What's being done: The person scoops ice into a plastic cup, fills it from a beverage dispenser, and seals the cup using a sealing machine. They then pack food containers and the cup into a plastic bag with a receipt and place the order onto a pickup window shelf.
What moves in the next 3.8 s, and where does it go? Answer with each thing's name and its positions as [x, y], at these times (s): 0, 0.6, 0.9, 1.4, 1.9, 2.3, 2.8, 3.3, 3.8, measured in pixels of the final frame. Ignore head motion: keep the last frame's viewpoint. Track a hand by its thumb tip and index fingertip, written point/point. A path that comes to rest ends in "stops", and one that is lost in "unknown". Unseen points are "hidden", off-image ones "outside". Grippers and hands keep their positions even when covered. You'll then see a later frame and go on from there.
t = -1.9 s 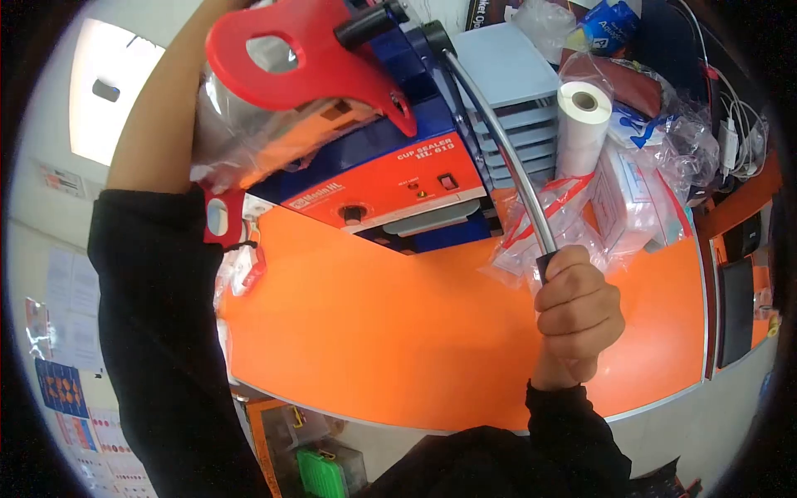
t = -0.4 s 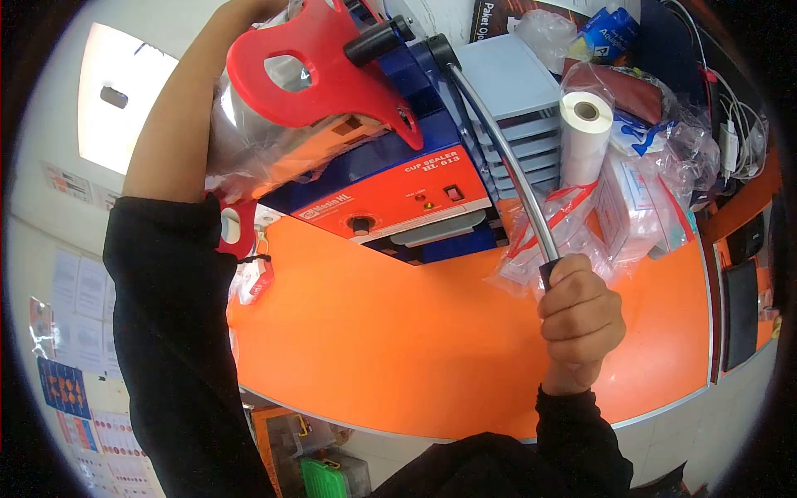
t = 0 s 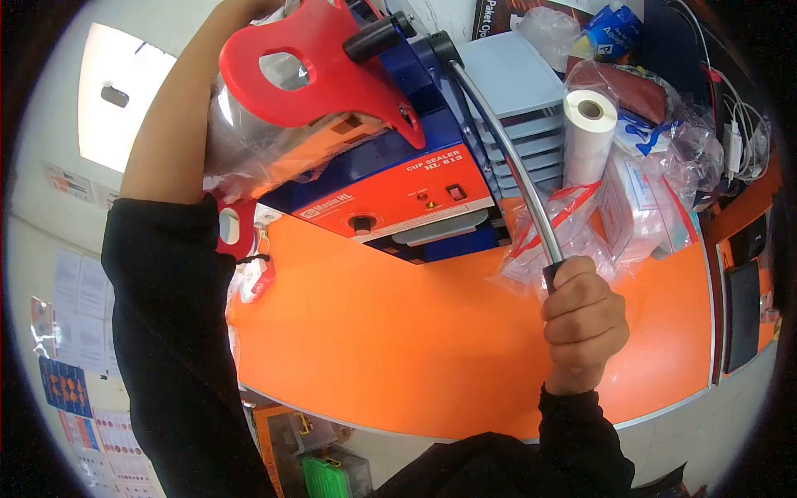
metal cup sealer lever: [514, 166] [516, 163] [507, 171] outside outside outside outside outside hidden
grey cup sealer tray: [440, 230] [440, 230] [440, 230] [440, 230] [440, 230] [432, 252] [426, 306] [410, 313] [410, 313]
right hand: [546, 349]/[569, 355] [563, 365]/[562, 354] [556, 401]/[553, 373] unknown

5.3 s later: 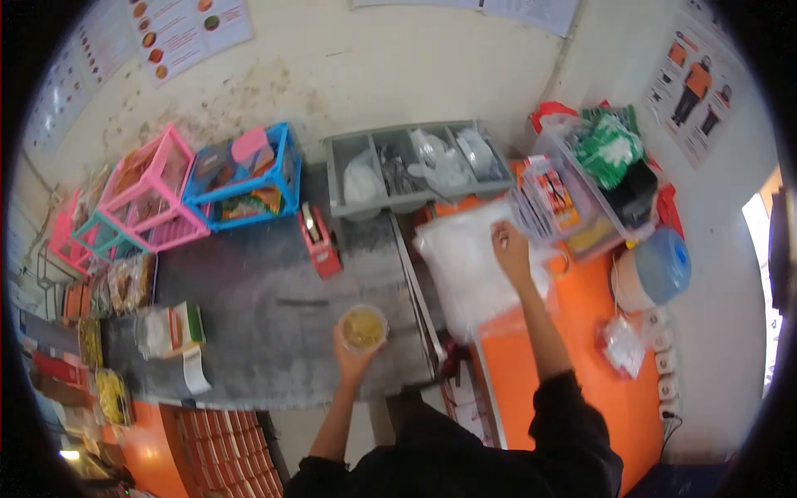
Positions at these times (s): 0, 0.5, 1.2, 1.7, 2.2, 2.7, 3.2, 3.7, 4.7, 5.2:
sealed plastic cup of yellow drink: [362, 329] [362, 285] stops
pack of small plastic bags: [477, 152] [481, 126] [410, 295] [399, 296] [486, 144] [479, 153] stops
small clear plastic bag: hidden hidden hidden [540, 258] [521, 168] [476, 197] [309, 306] [325, 344] [298, 355] [312, 369]
left hand: [383, 341]/[349, 317] [357, 303]/[351, 291] [386, 284]/[421, 271] [376, 277]/[423, 256] [413, 216]/[394, 202] [464, 240]/[462, 228] [305, 293]/[316, 287] [309, 344]/[316, 347] [286, 352]/[284, 353] [289, 377]/[292, 386]
right hand: [494, 234]/[495, 231] [485, 127]/[490, 121] [435, 261]/[426, 234] [524, 231]/[513, 231] [483, 128]/[486, 126] [481, 167]/[483, 161] [390, 336]/[399, 317] [325, 356]/[329, 328] [309, 369]/[322, 369] [332, 357]/[347, 354]

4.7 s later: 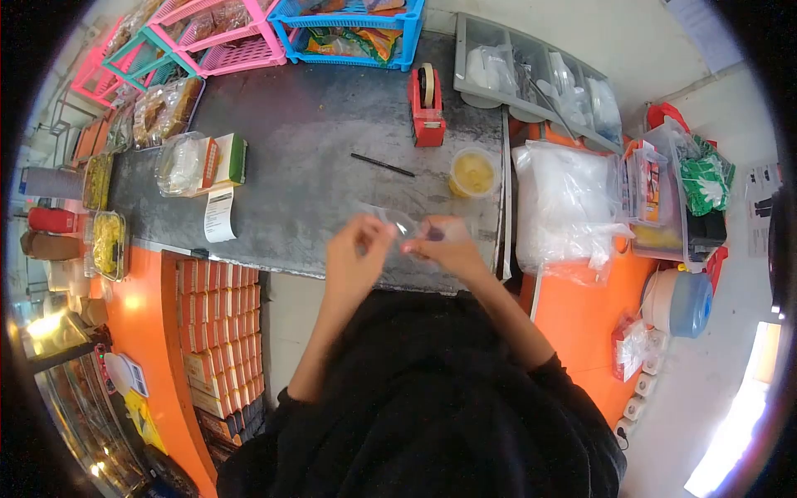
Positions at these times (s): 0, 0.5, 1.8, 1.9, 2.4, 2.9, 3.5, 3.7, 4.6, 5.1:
sealed plastic cup of yellow drink: [473, 173] [473, 173] [473, 173] [473, 173] [473, 173] [473, 173] [470, 168] [463, 182] [412, 230] [412, 230]
small clear plastic bag: [398, 229] [431, 254] [449, 241] [445, 246] [445, 235] [420, 243] [409, 252] [417, 242] [405, 244] [413, 228]
left hand: [390, 222]/[383, 222] [398, 258]/[393, 268] [417, 241]/[405, 206] [428, 244]/[424, 219] [387, 225]/[384, 218] [406, 240]/[398, 218] [387, 245]/[381, 232] [392, 237]/[385, 226] [372, 252]/[371, 257] [421, 265]/[412, 243]
right hand: [404, 250]/[417, 253] [462, 247]/[481, 249] [484, 246]/[497, 227] [466, 253]/[480, 247] [485, 226]/[505, 221] [429, 236]/[445, 212] [459, 190]/[478, 140] [458, 210]/[465, 138] [440, 237]/[437, 241] [452, 224]/[449, 213]

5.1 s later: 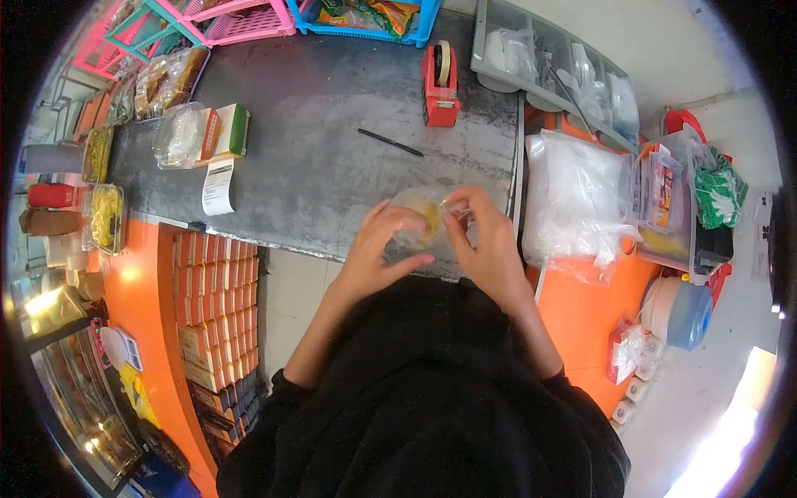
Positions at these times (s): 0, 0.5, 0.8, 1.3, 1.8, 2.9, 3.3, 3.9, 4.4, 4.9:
sealed plastic cup of yellow drink: [417, 218] [417, 218] [417, 218] [417, 218] [453, 226] [475, 150] stops
small clear plastic bag: [421, 214] [433, 217] [444, 219] [448, 225] [441, 226] [482, 149] stops
large clear plastic bag: hidden hidden hidden hidden hidden [573, 195] [580, 193] [670, 202] [379, 269] [322, 236]
left hand: [426, 253]/[418, 229] [450, 217]/[447, 222] [426, 190]/[441, 196] [439, 241]/[453, 209] [433, 228]/[431, 220] [492, 223]/[449, 183] [606, 208]/[608, 178] [624, 264]/[638, 189] [295, 260]/[326, 228] [247, 246]/[268, 233]
right hand: [463, 213]/[460, 201] [458, 214]/[456, 201] [464, 223]/[464, 216] [439, 239]/[455, 207] [450, 234]/[452, 230] [593, 206]/[595, 206] [619, 193]/[618, 195] [673, 282]/[685, 282] [504, 225]/[497, 251] [403, 219]/[405, 222]

